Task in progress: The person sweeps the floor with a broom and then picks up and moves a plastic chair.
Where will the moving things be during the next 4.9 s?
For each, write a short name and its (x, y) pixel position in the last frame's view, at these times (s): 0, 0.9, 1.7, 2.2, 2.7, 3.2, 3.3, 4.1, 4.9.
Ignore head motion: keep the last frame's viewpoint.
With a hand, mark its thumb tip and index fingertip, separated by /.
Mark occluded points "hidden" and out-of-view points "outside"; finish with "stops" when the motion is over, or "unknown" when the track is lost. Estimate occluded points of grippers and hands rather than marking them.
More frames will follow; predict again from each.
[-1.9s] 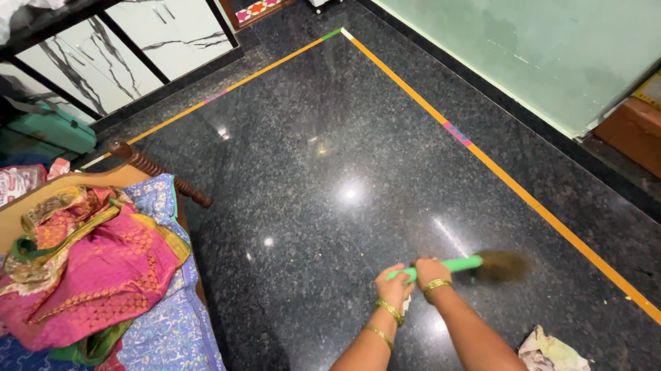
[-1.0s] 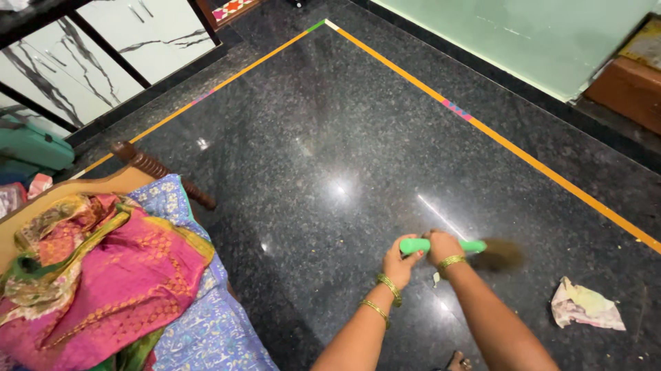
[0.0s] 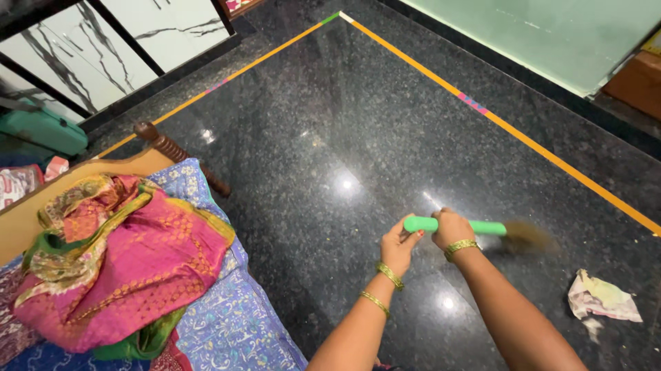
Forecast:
grass broom with green handle: (481, 228) (419, 236) (347, 216) (336, 208) (389, 209) (293, 282) (349, 262) (294, 189) (304, 205)
left hand: (421, 232)/(414, 216) (351, 214)/(344, 196) (336, 212)/(330, 197) (371, 235)/(365, 212) (347, 222)/(339, 201) (361, 252)/(350, 236) (360, 266)/(353, 256) (304, 224)/(301, 222) (320, 244)/(319, 240)
right hand: (434, 228)/(432, 220) (369, 221)/(369, 207) (357, 229)/(355, 220) (356, 220)/(355, 208) (357, 218)/(358, 207) (333, 247)/(330, 242) (337, 264)/(334, 258) (299, 214)/(297, 209) (312, 234)/(311, 228)

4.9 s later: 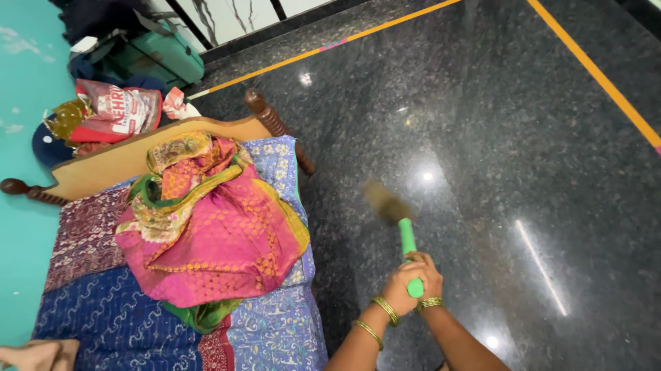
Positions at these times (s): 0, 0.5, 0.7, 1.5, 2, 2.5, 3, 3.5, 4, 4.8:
grass broom with green handle: (407, 236) (378, 227) (365, 253) (374, 226) (423, 240) (422, 230) (456, 231) (469, 272) (386, 234) (481, 240)
left hand: (423, 286)/(425, 283) (428, 282)/(435, 277) (398, 291)/(408, 279) (397, 292)/(410, 291) (405, 322)/(410, 323) (403, 281)/(407, 276) (404, 281)/(407, 277) (420, 274)/(416, 263) (425, 276)/(409, 261) (461, 286)/(460, 273)
right hand: (407, 268)/(406, 260) (396, 263)/(402, 243) (382, 269)/(385, 261) (382, 254)/(386, 247) (403, 271)/(402, 277) (403, 258)/(404, 250) (408, 258)/(409, 254) (415, 271)/(419, 264) (396, 267)/(395, 261) (448, 267)/(452, 263)

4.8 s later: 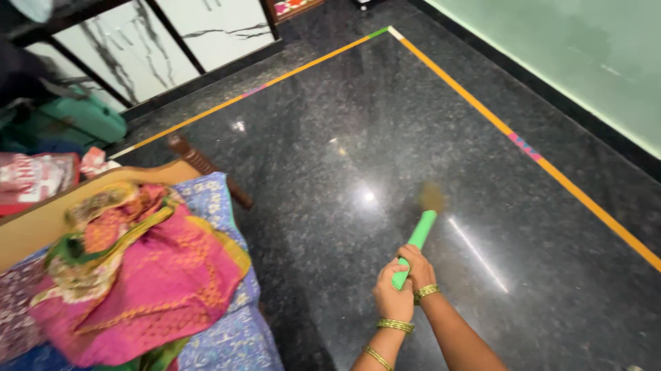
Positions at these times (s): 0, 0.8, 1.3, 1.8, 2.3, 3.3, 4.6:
grass broom with green handle: (421, 231) (459, 188) (506, 223) (402, 166) (468, 163) (437, 132) (344, 71)
left hand: (407, 281)/(403, 269) (453, 238)/(441, 231) (454, 234)/(448, 225) (401, 210)/(389, 212) (411, 175)/(411, 176) (393, 150)/(389, 147) (353, 98)/(349, 96)
right hand: (397, 264)/(400, 259) (436, 226)/(436, 224) (453, 235)/(452, 229) (396, 201)/(393, 199) (425, 184)/(422, 177) (399, 153)/(399, 148) (346, 98)/(345, 96)

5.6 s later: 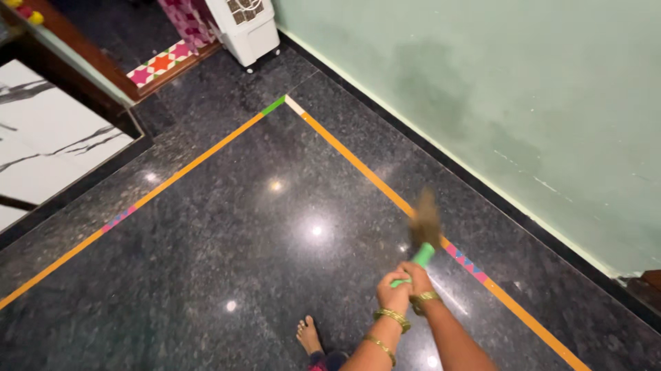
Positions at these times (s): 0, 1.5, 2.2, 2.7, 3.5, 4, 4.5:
grass broom with green handle: (422, 255) (318, 138) (334, 138) (400, 149) (461, 148) (444, 118) (555, 179)
left hand: (408, 285)/(407, 277) (321, 190)/(314, 180) (318, 181)/(312, 177) (356, 185)/(351, 178) (422, 146)/(418, 140) (456, 150)/(449, 146) (498, 178)/(494, 174)
right hand: (396, 280)/(398, 274) (308, 176)/(307, 168) (317, 174)/(315, 172) (358, 180)/(361, 175) (417, 155)/(416, 147) (427, 157)/(427, 154) (495, 190)/(492, 177)

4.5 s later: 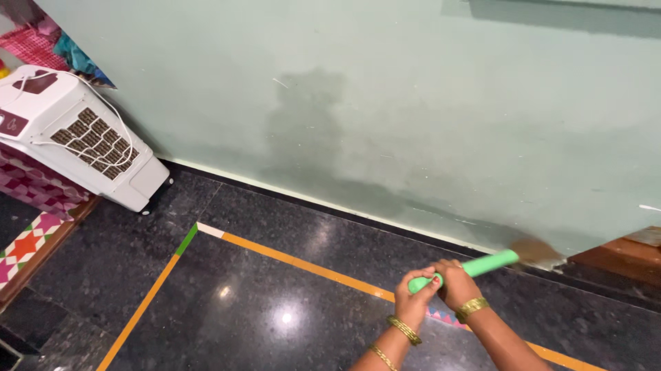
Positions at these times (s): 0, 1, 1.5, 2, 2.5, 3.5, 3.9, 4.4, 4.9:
grass broom with green handle: (485, 265) (394, 265) (436, 301) (554, 344) (555, 331) (630, 319) outside outside outside
left hand: (435, 281)/(430, 275) (372, 300)/(362, 291) (476, 354)/(475, 352) outside outside outside outside outside outside
right hand: (438, 285)/(430, 272) (355, 282)/(353, 270) (428, 320)/(423, 307) (541, 361)/(533, 348) (538, 349)/(533, 333) (613, 358)/(613, 353) outside outside outside

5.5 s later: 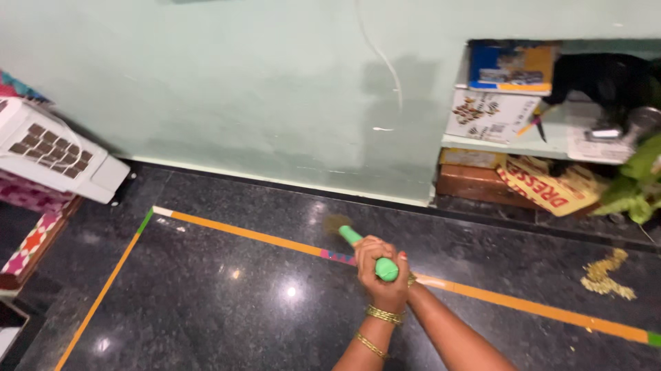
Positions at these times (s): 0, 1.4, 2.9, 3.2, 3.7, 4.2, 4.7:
grass broom with green handle: (352, 237) (362, 255) (428, 257) (528, 281) (501, 291) (554, 266) (546, 249)
left hand: (402, 253)/(388, 254) (343, 257)/(350, 271) (420, 260)/(422, 274) (449, 282)/(443, 276) (484, 305)/(477, 292) (515, 300)/(517, 289) (489, 258)/(500, 250)
right hand: (367, 251)/(366, 255) (349, 267)/(350, 261) (417, 267)/(417, 267) (458, 279)/(458, 272) (459, 300)/(459, 288) (505, 289)/(507, 280) (498, 260)/(505, 250)

